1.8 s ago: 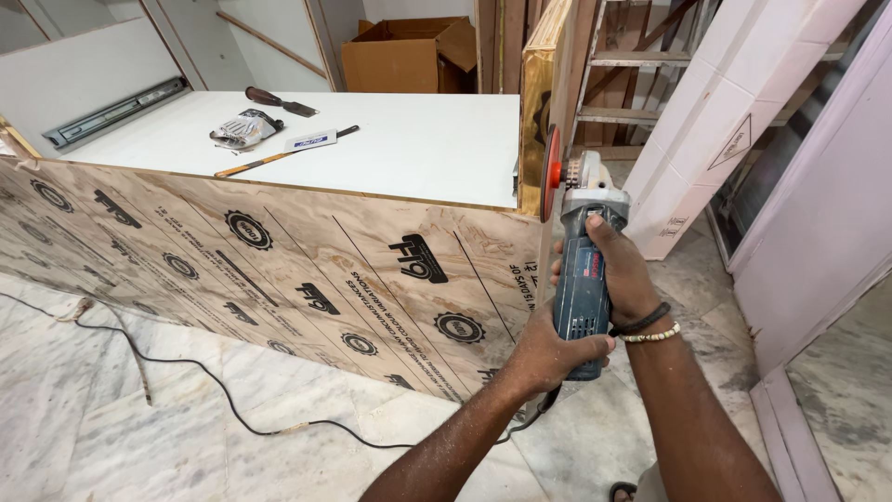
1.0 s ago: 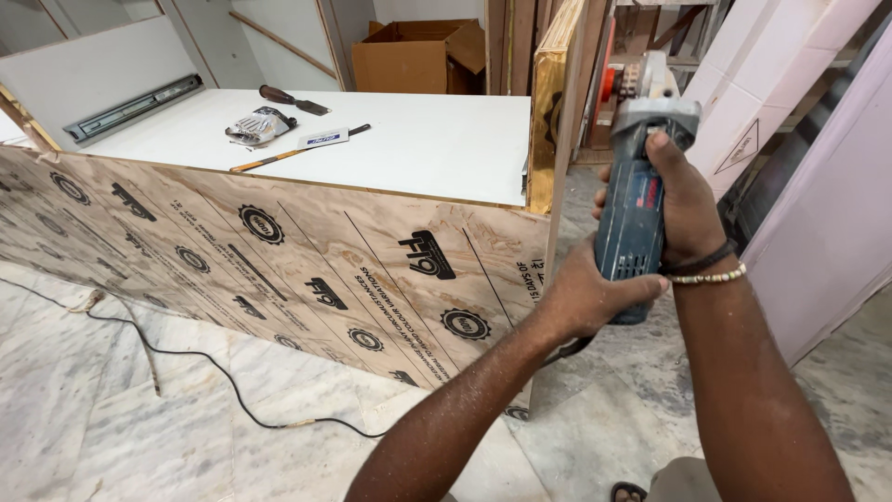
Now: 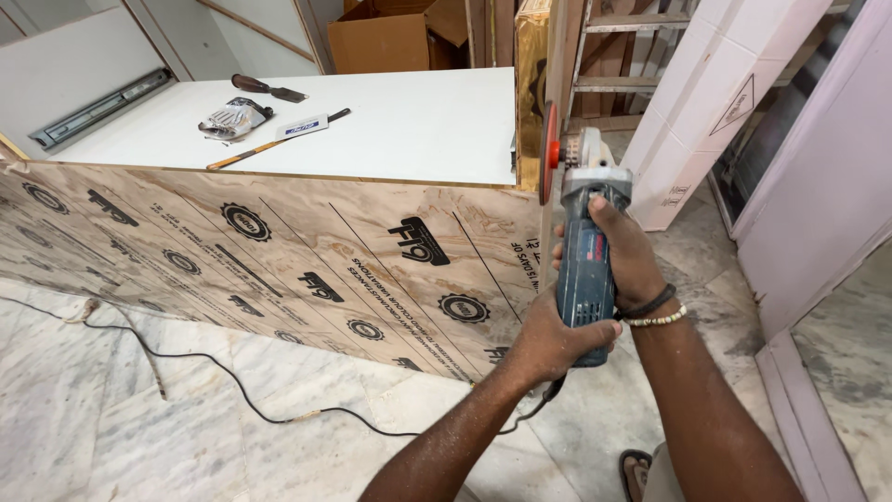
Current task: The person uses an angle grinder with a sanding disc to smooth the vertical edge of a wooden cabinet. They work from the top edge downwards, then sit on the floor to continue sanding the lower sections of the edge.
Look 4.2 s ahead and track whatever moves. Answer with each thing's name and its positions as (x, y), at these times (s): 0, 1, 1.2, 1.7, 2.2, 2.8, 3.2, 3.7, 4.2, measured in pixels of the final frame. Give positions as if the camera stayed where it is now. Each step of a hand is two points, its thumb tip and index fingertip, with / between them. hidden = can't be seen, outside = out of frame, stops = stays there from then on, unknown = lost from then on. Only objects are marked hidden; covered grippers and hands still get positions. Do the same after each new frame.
blue angle grinder with orange sanding disc: (587, 244) (614, 171) (603, 202) (590, 268) (588, 293) (579, 322) (613, 274) (588, 300) (583, 316)
left hand: (615, 328)/(596, 301) (648, 274)/(616, 236) (634, 302)/(602, 261) (620, 355)/(600, 321) (614, 373)/(593, 338) (604, 392)/(591, 367) (639, 363)/(612, 329) (618, 381)/(600, 348) (609, 396)/(591, 364)
right hand: (602, 201)/(574, 212) (638, 112)/(595, 133) (625, 147)/(591, 166) (606, 223)/(578, 234) (598, 252)/(576, 260) (588, 281)/(567, 296) (632, 236)/(599, 244) (600, 257)/(573, 275) (590, 278)/(568, 289)

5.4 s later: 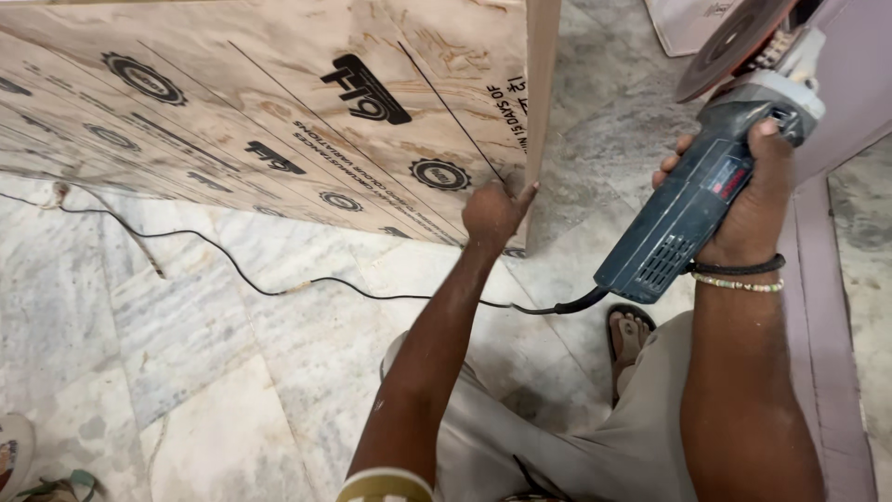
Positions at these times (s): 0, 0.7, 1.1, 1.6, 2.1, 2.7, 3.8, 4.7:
blue angle grinder with orange sanding disc: (708, 179) (709, 174) (707, 174) (690, 171) (678, 171) (596, 172) (561, 186) (585, 171)
left hand: (538, 183)/(511, 200) (546, 173)/(517, 192) outside (500, 0)/outside outside (611, 286)/(591, 234) (585, 283)/(566, 250) (613, 276)/(584, 238)
right hand: (773, 133)/(706, 132) (768, 132)/(704, 126) (768, 128)/(700, 129) (749, 129)/(680, 135) (728, 130)/(668, 127) (623, 123)/(593, 125) (569, 139)/(551, 148) (600, 111)/(569, 131)

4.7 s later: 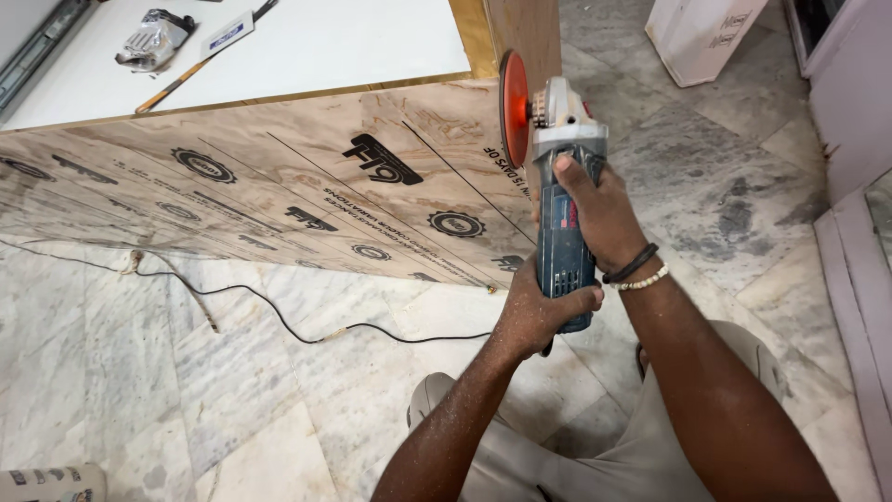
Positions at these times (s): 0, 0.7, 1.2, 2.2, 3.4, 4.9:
blue angle grinder with orange sanding disc: (564, 206) (561, 248) (569, 228) (560, 264) (606, 305) (741, 286)
left hand: (600, 295)/(577, 264) (586, 317)/(572, 296) (598, 313)/(581, 281) (581, 327)/(571, 309) (598, 375)/(583, 339) (752, 391)/(695, 293)
right hand: (562, 157)/(548, 175) (558, 206)/(548, 224) (566, 188)/(552, 199) (555, 226)/(548, 243) (629, 260)/(606, 264) (683, 268)/(639, 248)

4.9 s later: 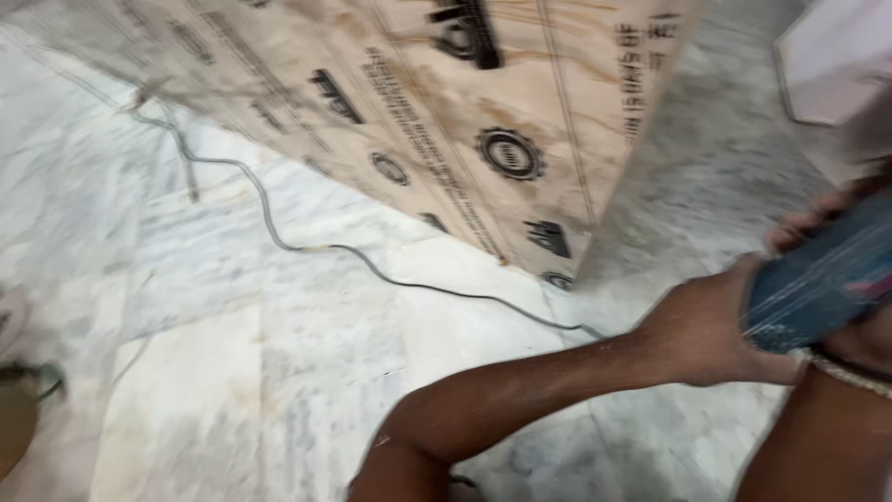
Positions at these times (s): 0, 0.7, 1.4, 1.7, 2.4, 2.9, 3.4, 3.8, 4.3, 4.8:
blue angle grinder with orange sanding disc: (836, 265) (761, 191) (715, 234) (695, 241) (776, 164) (723, 219) (695, 232) (705, 242) (721, 233) (696, 253)
left hand: (804, 376)/(764, 270) (759, 307)/(716, 243) (729, 329)/(693, 280) (704, 331)/(673, 289) (771, 284)/(729, 232) (724, 315)/(692, 268) (698, 319)/(672, 283) (712, 319)/(685, 291) (727, 327)/(697, 284) (701, 336)/(670, 301)
right hand: (781, 225)/(723, 202) (822, 140)/(748, 156) (757, 190)/(699, 204) (729, 201)/(681, 215) (856, 103)/(762, 122) (770, 169)/(709, 185) (729, 189)/(678, 203) (737, 198)/(691, 211) (764, 187)/(710, 198) (730, 212)/(684, 224)

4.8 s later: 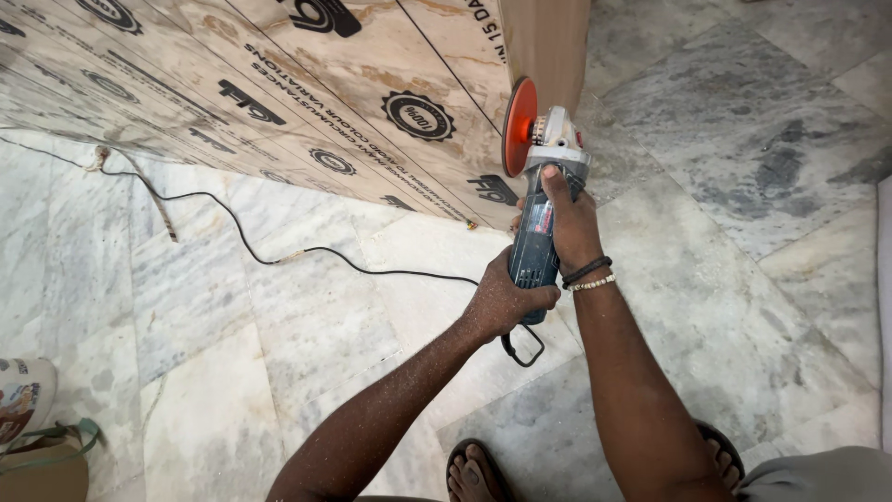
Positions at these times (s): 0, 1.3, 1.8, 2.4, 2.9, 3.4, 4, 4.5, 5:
blue angle grinder with orange sanding disc: (542, 213) (545, 147) (532, 202) (539, 240) (538, 254) (551, 240) (538, 242) (536, 255) (544, 275)
left hand: (556, 297)/(538, 264) (566, 264)/(543, 215) (552, 298)/(531, 253) (552, 320)/(534, 289) (549, 326)/(535, 299) (563, 318)/(548, 284) (551, 324)/(531, 285) (549, 326)/(535, 299) (554, 339)/(539, 317)
right hand: (550, 169)/(535, 186) (563, 92)/(536, 106) (539, 151)/(522, 166) (549, 200)/(534, 214) (547, 215)/(531, 230) (561, 200)/(547, 212) (547, 202)/(533, 213) (543, 216)/(532, 229) (550, 237)/(536, 252)

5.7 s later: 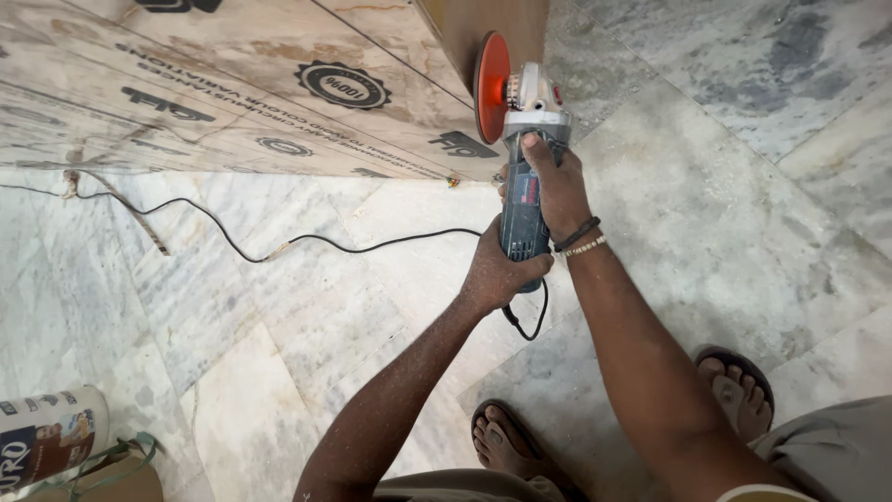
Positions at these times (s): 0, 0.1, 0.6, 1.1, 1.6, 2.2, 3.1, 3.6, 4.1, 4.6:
blue angle grinder with orange sanding disc: (527, 181) (526, 181) (523, 193) (533, 206) (546, 211) (553, 195) (526, 173) outside (480, 43) outside
left hand: (548, 262)/(528, 226) (552, 265)/(529, 227) (547, 264)/(531, 237) (552, 270)/(540, 249) (563, 264)/(548, 251) (572, 264)/(544, 239) (549, 245)/(525, 216) (550, 145)/(512, 67) (516, 143)/(500, 105) (518, 16)/outside
right hand: (533, 140)/(520, 153) (525, 138)/(515, 149) (524, 149)/(516, 167) (534, 165)/(525, 182) (550, 172)/(535, 194) (565, 154)/(543, 174) (523, 129)/(512, 149) outside outside/(463, 0) outside

